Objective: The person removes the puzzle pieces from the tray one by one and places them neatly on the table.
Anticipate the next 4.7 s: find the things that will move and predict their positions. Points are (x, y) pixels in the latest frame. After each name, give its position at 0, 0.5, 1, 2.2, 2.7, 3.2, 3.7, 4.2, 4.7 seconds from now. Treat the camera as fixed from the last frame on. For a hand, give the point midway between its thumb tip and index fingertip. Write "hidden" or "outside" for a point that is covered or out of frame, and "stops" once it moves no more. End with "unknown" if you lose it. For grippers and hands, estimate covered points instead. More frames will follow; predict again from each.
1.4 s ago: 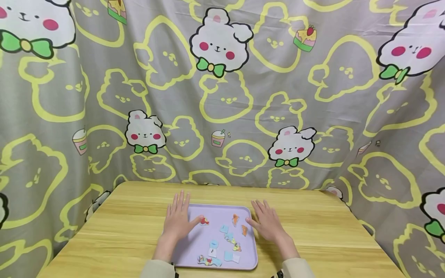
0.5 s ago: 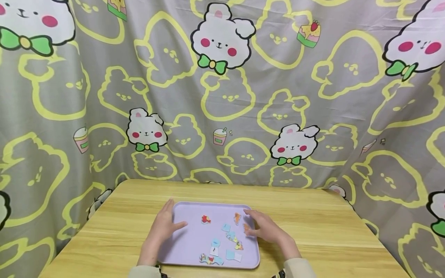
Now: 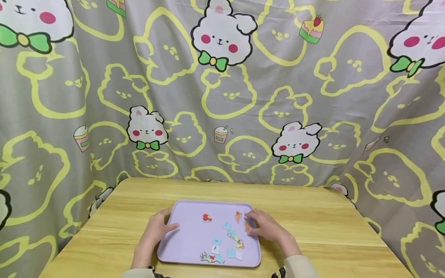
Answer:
small orange puzzle piece: (248, 227) (248, 227) (247, 226) (245, 218) (249, 217) (253, 217) (259, 217) (262, 218) (266, 219)
right hand: (247, 226) (247, 228) (247, 230) (244, 221) (248, 220) (252, 220) (257, 220) (262, 220) (266, 222)

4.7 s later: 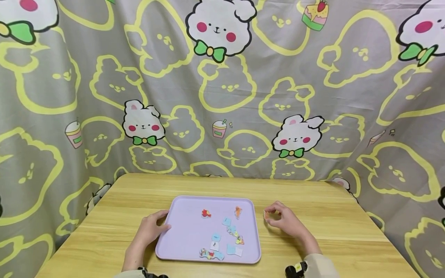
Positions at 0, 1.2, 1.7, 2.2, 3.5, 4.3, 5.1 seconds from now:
right hand: (266, 218) (265, 222) (264, 222) (264, 221) (242, 213) (237, 216) (237, 217)

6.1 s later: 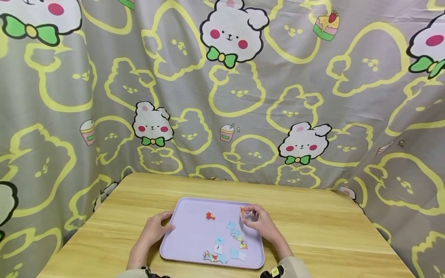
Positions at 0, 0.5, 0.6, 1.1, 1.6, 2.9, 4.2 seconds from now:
small orange puzzle piece: (242, 213) (247, 214) (249, 214) (255, 216) (262, 218) (276, 223) (280, 227)
right hand: (243, 217) (247, 218) (249, 218) (255, 219) (261, 222) (277, 226) (282, 229)

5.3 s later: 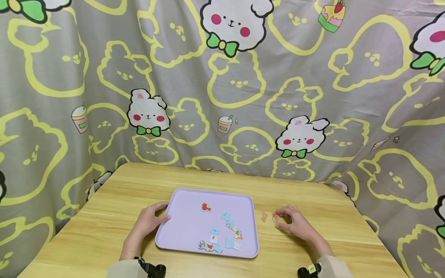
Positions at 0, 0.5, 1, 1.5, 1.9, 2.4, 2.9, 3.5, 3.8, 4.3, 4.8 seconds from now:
long blue and yellow puzzle piece: (234, 231) (234, 231) (234, 231) (234, 231) (234, 231) (233, 228) (229, 223) (234, 220) (240, 218) (251, 217) (263, 217)
right hand: (276, 221) (265, 220) (247, 223) (237, 230) (235, 233) (235, 233) (230, 226) (236, 222) (242, 221) (253, 219) (264, 217)

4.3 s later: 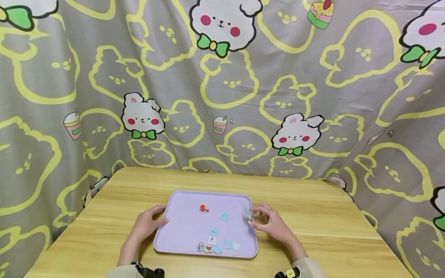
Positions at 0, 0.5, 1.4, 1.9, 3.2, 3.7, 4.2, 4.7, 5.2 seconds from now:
long blue and yellow puzzle piece: (249, 217) (261, 216) (280, 216) (287, 217) stops
right hand: (250, 219) (262, 216) (281, 217) (288, 219) (288, 221) (288, 221) (284, 220) (264, 222) (245, 224)

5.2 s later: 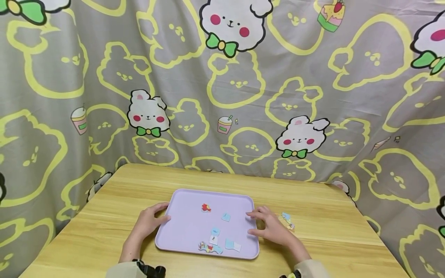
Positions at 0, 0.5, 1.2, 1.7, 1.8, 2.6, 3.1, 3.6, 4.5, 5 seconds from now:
blue and white puzzle piece with a dark mark: (215, 236) (215, 236) (215, 236) (214, 236) (214, 236) (211, 232) (214, 227) (222, 226) (243, 221) (259, 220)
right hand: (247, 225) (230, 229) (215, 239) (214, 239) (214, 239) (212, 234) (214, 230) (222, 228) (244, 224) (260, 222)

